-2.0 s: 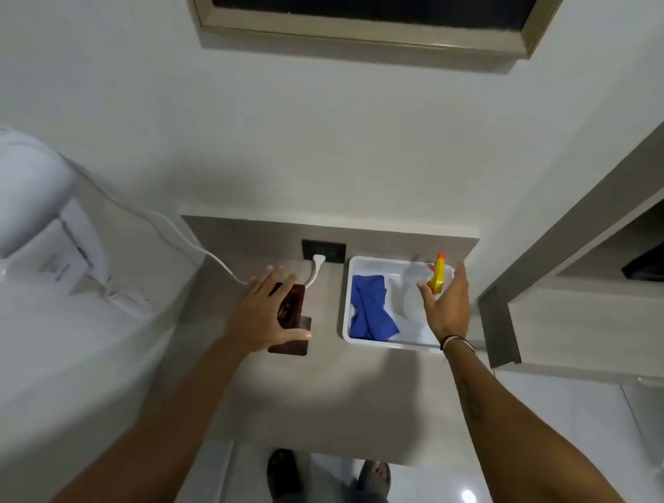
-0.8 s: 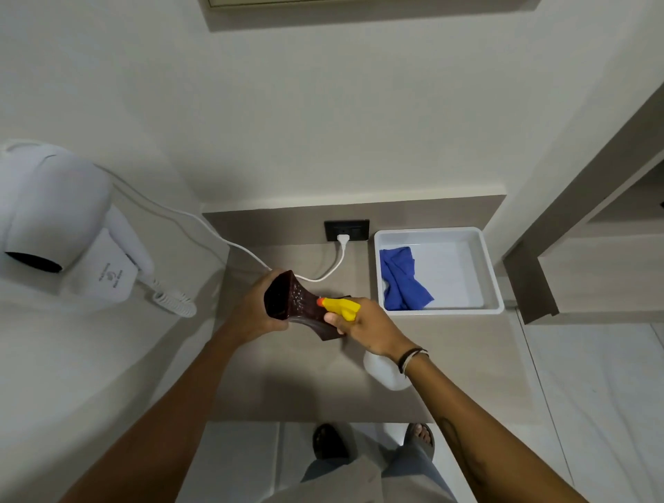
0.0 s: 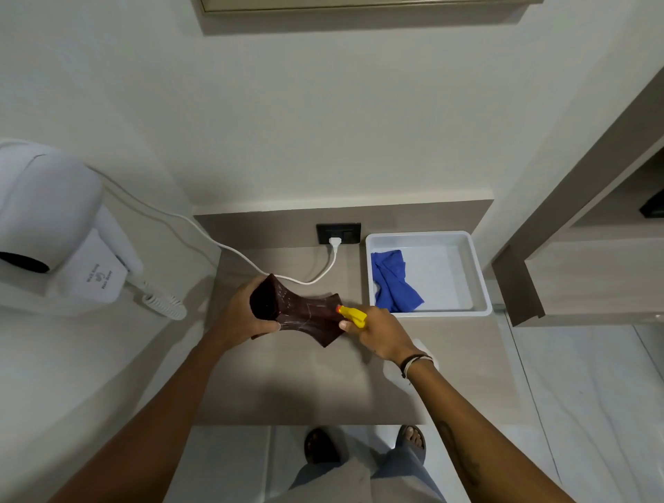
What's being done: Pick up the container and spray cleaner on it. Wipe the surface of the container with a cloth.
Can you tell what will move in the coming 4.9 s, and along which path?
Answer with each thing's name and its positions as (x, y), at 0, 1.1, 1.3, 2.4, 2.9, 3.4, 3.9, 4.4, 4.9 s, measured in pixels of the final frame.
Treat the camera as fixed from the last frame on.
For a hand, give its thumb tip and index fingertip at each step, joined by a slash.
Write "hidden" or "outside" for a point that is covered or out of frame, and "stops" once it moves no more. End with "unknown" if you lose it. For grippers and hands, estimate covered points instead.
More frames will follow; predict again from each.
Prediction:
dark red vase-shaped container: (298, 311) (303, 315) (300, 317) (303, 312) (304, 325) (304, 312) (312, 309) (315, 307) (308, 312)
white spray bottle with yellow nozzle: (376, 338) (367, 352) (359, 349) (361, 353) (383, 350) (456, 270) (450, 271) stops
left hand: (277, 330)/(273, 282) (285, 328)/(277, 302) (287, 305)/(275, 310) (286, 323)/(272, 306) (285, 308)/(265, 327) (306, 329)/(285, 285) (317, 337)/(296, 284) (317, 334)/(302, 278) (301, 333)/(288, 283)
right hand: (341, 320)/(350, 321) (329, 338)/(342, 338) (315, 337)/(326, 331) (324, 343)/(336, 339) (337, 341)/(351, 334) (444, 252)/(455, 246) (443, 259)/(455, 237) (383, 281)/(388, 251) (386, 266)/(387, 254)

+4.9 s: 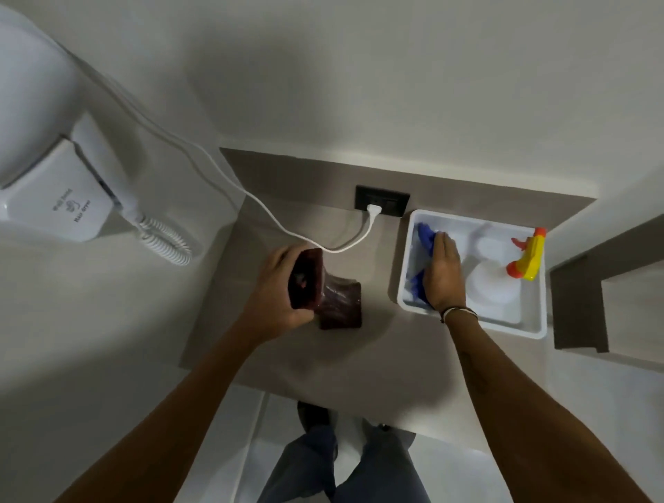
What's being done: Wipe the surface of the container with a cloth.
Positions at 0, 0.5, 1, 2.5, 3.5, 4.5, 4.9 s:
dark red vase-shaped container: (325, 291) (296, 302) (305, 304) (318, 298) (308, 300) stops
blue cloth: (422, 264) (333, 293) (301, 288) (275, 291) (361, 318) (342, 287) (357, 294)
left hand: (312, 313)/(309, 251) (285, 334)/(274, 274) (286, 331)/(277, 275) (304, 320)/(286, 285) (291, 301)/(258, 258) (289, 341)/(267, 282) (294, 333)/(274, 280)
right hand: (429, 255)/(434, 240) (346, 329)/(340, 287) (315, 324)/(310, 280) (296, 323)/(283, 292) (371, 314)/(370, 287) (348, 321)/(343, 282) (365, 321)/(371, 281)

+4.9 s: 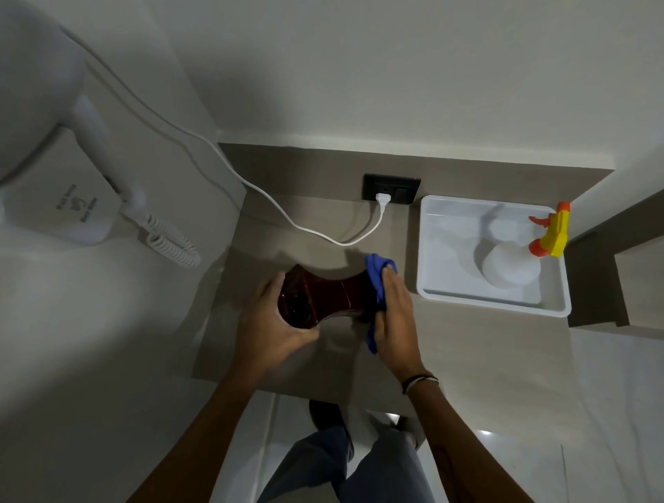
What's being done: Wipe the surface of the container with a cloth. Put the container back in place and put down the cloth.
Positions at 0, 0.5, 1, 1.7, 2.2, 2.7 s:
dark red vase-shaped container: (328, 297) (333, 304) (327, 305) (334, 298) (349, 271) (360, 262)
blue cloth: (377, 286) (378, 284) (369, 292) (352, 283) (445, 296) (443, 241)
left hand: (320, 331)/(291, 278) (325, 311)/(291, 260) (312, 340)/(290, 278) (317, 333)/(294, 271) (340, 295)/(337, 229) (377, 293)/(352, 224)
right hand: (388, 313)/(391, 271) (388, 299)/(389, 260) (387, 330)/(367, 293) (372, 334)/(355, 287) (457, 305)/(459, 268) (429, 260)/(440, 233)

